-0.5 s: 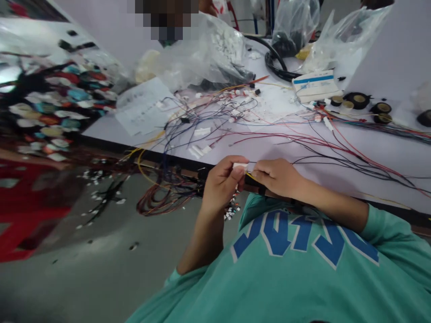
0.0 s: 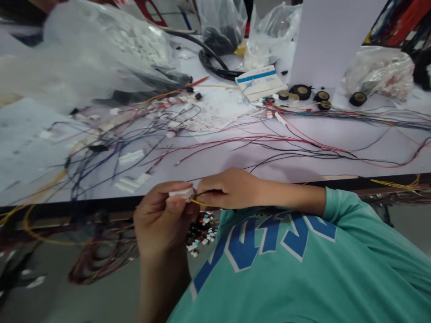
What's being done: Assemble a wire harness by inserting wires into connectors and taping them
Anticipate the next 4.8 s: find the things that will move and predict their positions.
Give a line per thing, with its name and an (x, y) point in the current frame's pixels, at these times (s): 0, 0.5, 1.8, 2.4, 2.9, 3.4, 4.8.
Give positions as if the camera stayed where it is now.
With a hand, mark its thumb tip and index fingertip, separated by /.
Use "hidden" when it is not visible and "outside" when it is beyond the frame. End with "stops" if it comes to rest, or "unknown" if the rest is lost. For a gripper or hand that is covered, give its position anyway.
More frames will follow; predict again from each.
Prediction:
white plastic connector: (181, 195) (191, 192) hidden hidden hidden (180, 186) (162, 191)
yellow wire: (201, 204) (203, 205) (273, 190) (273, 190) (273, 190) (273, 190) (229, 182)
black wire: (205, 191) (202, 196) (266, 169) (266, 169) (266, 169) (266, 169) (233, 168)
red wire: (242, 140) (242, 140) (265, 136) (303, 138) (263, 134) (247, 136) (182, 170)
left hand: (185, 200)/(187, 187) (204, 192)/(200, 184) (243, 135)/(242, 129) (294, 134)/(293, 138) (211, 120)/(211, 125) (164, 139)/(164, 142) (164, 193)/(172, 186)
right hand: (197, 200)/(202, 205) (203, 200)/(208, 205) (308, 141)/(305, 141) (313, 148)/(311, 148) (316, 149)/(316, 149) (316, 148)/(317, 148) (178, 172)/(181, 178)

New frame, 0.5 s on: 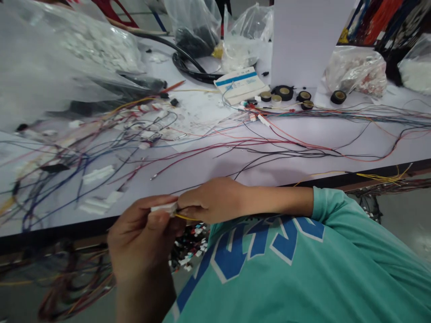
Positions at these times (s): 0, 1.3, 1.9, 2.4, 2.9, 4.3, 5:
white plastic connector: (164, 210) hidden hidden hidden (158, 201) (133, 210) (133, 211)
yellow wire: (187, 218) (263, 193) (263, 193) (263, 193) (263, 193) (215, 190) (213, 191)
black wire: (189, 207) (256, 171) (256, 171) (256, 171) (256, 171) (221, 174) hidden
red wire: (222, 145) (249, 139) (289, 139) (247, 137) (229, 141) (156, 184) (166, 192)
left hand: (174, 210)/(172, 200) (223, 142)/(221, 135) (278, 136)/(278, 139) (188, 127)/(189, 132) (132, 152)/(134, 155) (135, 213)/(147, 203) (141, 212)/(146, 205)
right hand: (180, 216)/(187, 220) (293, 141)/(290, 142) (299, 148)/(297, 148) (302, 148)/(302, 148) (301, 147)/(302, 147) (150, 188)/(155, 194) (159, 196)/(169, 200)

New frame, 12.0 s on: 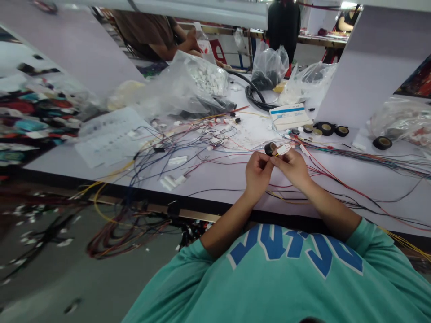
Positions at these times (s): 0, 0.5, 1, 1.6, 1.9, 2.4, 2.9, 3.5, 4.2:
white plastic connector: (284, 149) (288, 146) (288, 152) (295, 147) (295, 153) (298, 157) (303, 151) (310, 157) (313, 153)
yellow wire: (283, 199) (281, 203) (277, 213) (283, 217) (284, 217) (286, 214) (278, 216) (279, 203) (279, 208)
black wire: (286, 191) (288, 193) (291, 203) (294, 211) (294, 207) stops
red wire: (283, 186) (285, 190) (287, 195) (290, 198) (286, 196) stops
small black tape roll: (271, 149) (262, 172) (269, 170) (273, 190) (276, 181) (257, 175) (275, 179) (263, 174) (273, 174)
left hand: (276, 157)/(266, 162) (281, 175)/(270, 164) (277, 171)/(269, 175) (287, 190)/(273, 172) (278, 174)/(270, 174) (273, 163)/(269, 165) (279, 181)/(271, 175) (273, 171)/(262, 162) (279, 175)/(269, 176)
right hand: (269, 158)/(273, 157) (273, 154)/(278, 157) (270, 166)/(276, 167) (273, 160)/(280, 164) (272, 166)/(278, 167) (270, 167)/(276, 170) (273, 167)/(281, 167) (270, 166)/(277, 168) (274, 167)/(281, 169)

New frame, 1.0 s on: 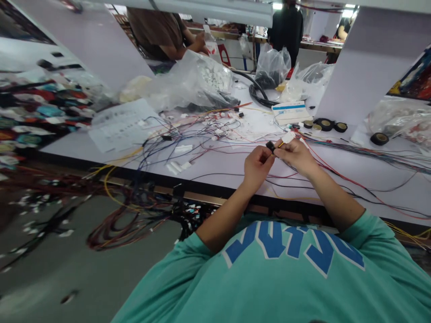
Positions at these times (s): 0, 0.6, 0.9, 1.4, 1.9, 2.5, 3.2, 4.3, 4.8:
white plastic connector: (288, 137) (294, 134) (294, 139) (297, 142) (302, 136) (308, 141) (311, 138) (318, 136) (323, 139)
yellow wire: (277, 195) (282, 200) (283, 198) (285, 196) (277, 197) (278, 185) (278, 190) (285, 189) (283, 182)
black wire: (290, 186) (293, 194) (292, 189) (292, 186) (292, 188) (292, 187) (294, 188) (295, 189) (296, 185)
small black tape roll: (270, 147) (273, 163) (277, 158) (259, 148) (275, 156) (264, 150) (272, 154) (280, 162) (270, 148)
left hand: (277, 156)/(270, 160) (286, 170)/(274, 157) (278, 158)/(270, 159) (274, 145)/(270, 151) (279, 164)/(272, 160) (273, 153)/(264, 147) (279, 160)/(270, 161) (286, 169)/(273, 163) (279, 156)/(269, 157)

